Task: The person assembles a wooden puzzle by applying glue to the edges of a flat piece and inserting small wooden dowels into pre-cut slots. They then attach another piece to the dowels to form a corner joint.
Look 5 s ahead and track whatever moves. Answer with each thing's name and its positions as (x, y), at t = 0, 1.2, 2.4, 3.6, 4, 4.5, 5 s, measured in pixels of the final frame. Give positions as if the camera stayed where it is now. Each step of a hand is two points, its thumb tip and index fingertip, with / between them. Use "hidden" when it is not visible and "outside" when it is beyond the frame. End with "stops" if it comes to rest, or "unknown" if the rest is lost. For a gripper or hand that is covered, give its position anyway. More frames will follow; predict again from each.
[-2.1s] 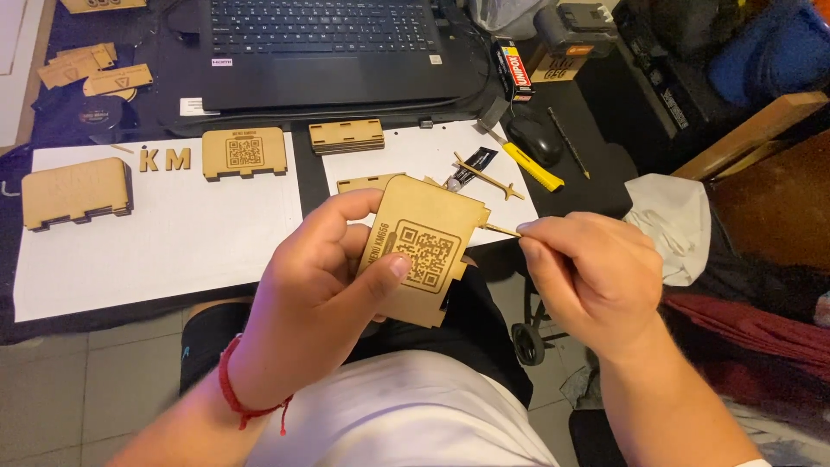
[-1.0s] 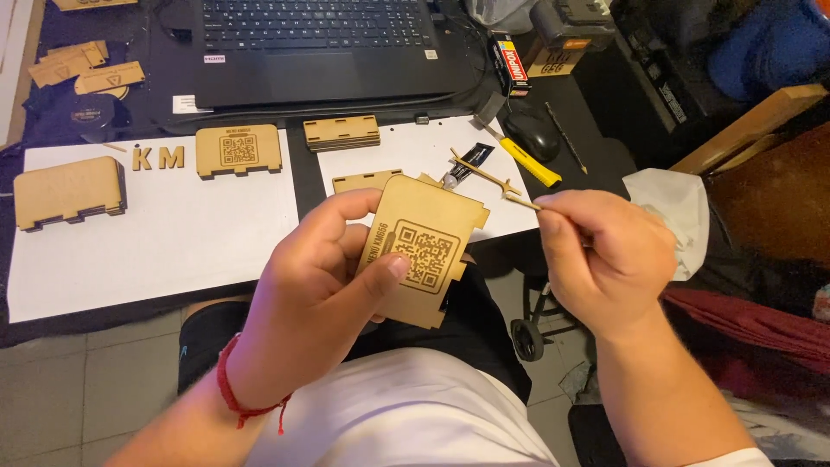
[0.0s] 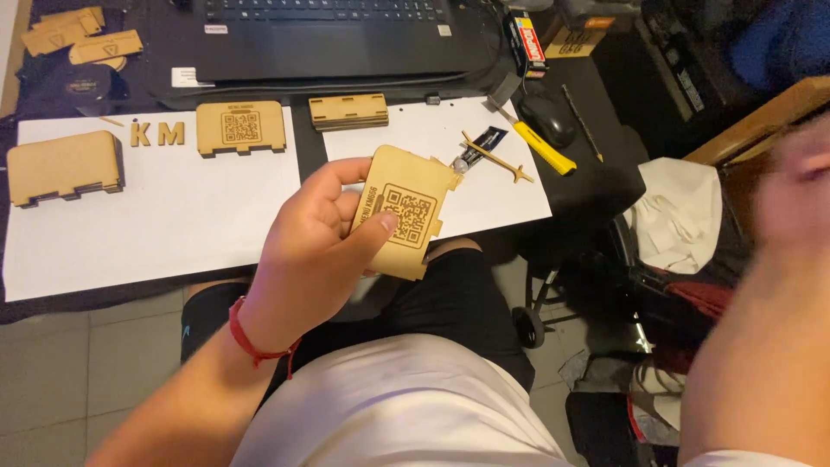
wooden panel with engraved QR code: (403, 211) (428, 188) (431, 185) (433, 190) (438, 199) (448, 210) (451, 217)
left hand: (392, 216)/(394, 179) (416, 197)/(413, 149) (415, 191)/(417, 150) (418, 195)/(420, 155) (418, 199)/(431, 161) (429, 205)/(456, 172) (431, 212)/(467, 178)

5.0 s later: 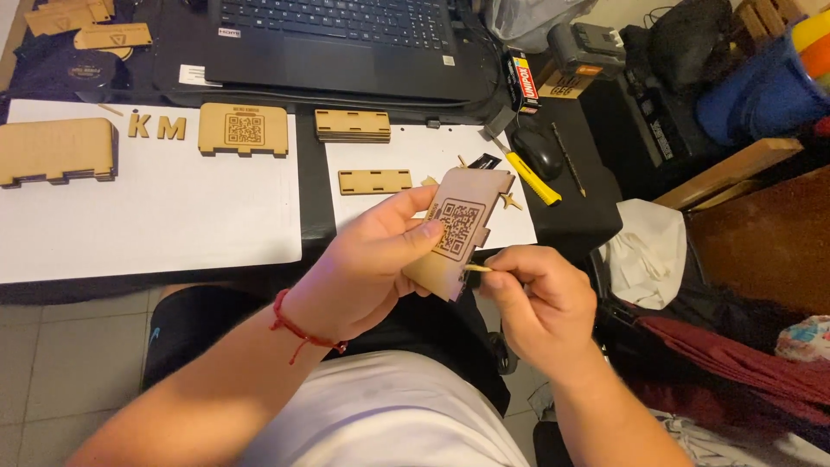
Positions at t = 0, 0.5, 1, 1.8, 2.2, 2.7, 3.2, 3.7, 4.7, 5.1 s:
wooden panel with engraved QR code: (456, 232) (459, 237) (459, 237) (460, 236) (459, 237) (460, 239) (456, 235) (459, 247) (466, 263) (466, 266)
small wooden glue applicator stick: (481, 269) (479, 282) (495, 260) (495, 259) (495, 260) (493, 264) (534, 251) (503, 246) (516, 237) (500, 265)
left hand: (440, 225)/(472, 197) (442, 230)/(474, 198) (444, 230)/(477, 202) (444, 229)/(475, 200) (446, 230)/(475, 200) (447, 233)/(478, 202) (443, 233)/(472, 204) (448, 241)/(478, 209) (455, 255)/(485, 228) (456, 257)/(485, 231)
right hand: (493, 273)/(492, 274) (499, 278)/(494, 280) (509, 269)/(504, 268) (507, 266)/(508, 265) (507, 270)/(507, 267) (512, 271)/(501, 268) (547, 265)/(546, 253) (520, 252)/(512, 250) (532, 249)/(526, 243) (517, 269)/(511, 268)

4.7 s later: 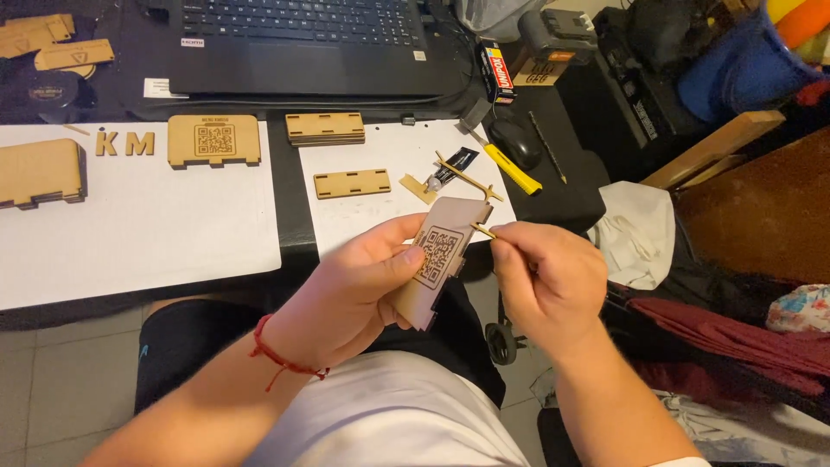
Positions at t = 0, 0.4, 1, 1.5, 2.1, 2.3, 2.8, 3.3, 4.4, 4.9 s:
wooden panel with engraved QR code: (437, 261) (437, 264) (434, 266) (436, 268) (437, 272) (438, 273) (436, 273) (436, 274) (443, 265) (454, 272)
small wooden glue applicator stick: (486, 231) (471, 260) (492, 243) (479, 234) (491, 243) (486, 246) (486, 250) (490, 251) (501, 276) (480, 276)
left hand: (422, 254)/(457, 224) (424, 256)/(457, 227) (419, 258)/(452, 236) (420, 261)/(453, 237) (419, 263)/(454, 236) (420, 264)/(455, 237) (418, 263)/(455, 238) (419, 264)/(455, 238) (432, 255)/(461, 209) (437, 261)/(478, 234)
right hand: (503, 242)/(497, 236) (488, 263)/(483, 263) (508, 253)/(505, 250) (494, 240)/(494, 240) (503, 253)/(502, 247) (501, 253)/(493, 246) (502, 258)/(500, 249) (506, 259)/(506, 251) (513, 283)/(505, 269) (501, 288)/(492, 277)

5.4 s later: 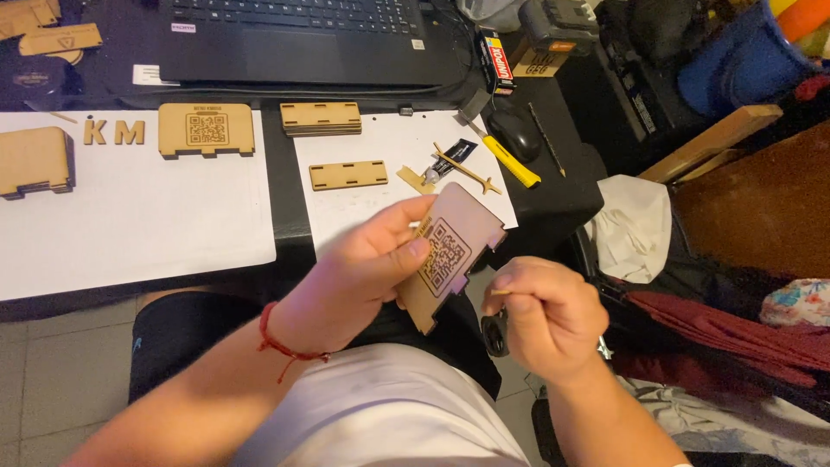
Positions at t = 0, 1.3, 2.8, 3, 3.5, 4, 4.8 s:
wooden panel with engraved QR code: (445, 256) (426, 186) (338, 134) (333, 135) (350, 149) (346, 158) (344, 166)
small wooden glue applicator stick: (502, 292) (485, 279) (433, 193) (430, 189) (423, 172) hidden hidden
left hand: (430, 246)/(457, 205) (411, 193)/(418, 145) (328, 131)/(336, 101) (323, 134)/(330, 108) (343, 140)/(361, 133) (325, 149)/(308, 161) (327, 160)/(307, 172)
right hand: (517, 292)/(498, 283) (494, 284)/(494, 278) (445, 196)/(439, 190) (442, 192)/(437, 186) (431, 151)/(432, 123) (378, 151)/(373, 144) (372, 163)/(366, 161)

